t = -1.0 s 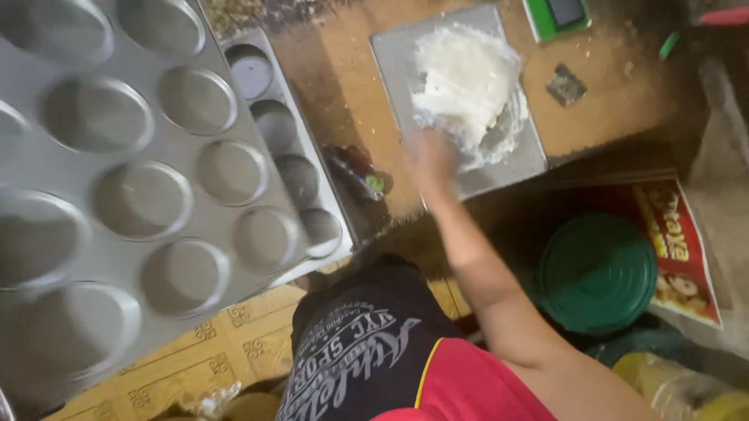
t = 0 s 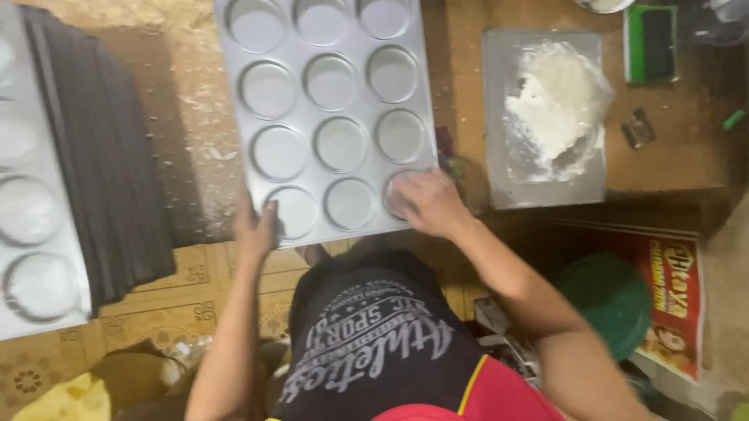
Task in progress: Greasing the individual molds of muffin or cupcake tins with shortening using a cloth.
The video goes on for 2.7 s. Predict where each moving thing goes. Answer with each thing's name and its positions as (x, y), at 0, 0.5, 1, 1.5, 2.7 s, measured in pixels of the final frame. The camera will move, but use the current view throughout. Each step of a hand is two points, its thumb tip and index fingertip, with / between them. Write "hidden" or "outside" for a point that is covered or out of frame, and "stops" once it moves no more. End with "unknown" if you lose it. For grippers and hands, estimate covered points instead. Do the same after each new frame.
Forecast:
small dark greasing cloth: (399, 196) (391, 150) (373, 74) (372, 66) (378, 97)
left hand: (273, 207)/(249, 190) (272, 205)/(246, 182) (264, 213)/(244, 191) (258, 224)/(233, 196) (272, 218)/(245, 197)
right hand: (401, 210)/(396, 197) (391, 149)/(384, 137) (367, 82)/(380, 71) (362, 78)/(382, 67) (378, 106)/(380, 95)

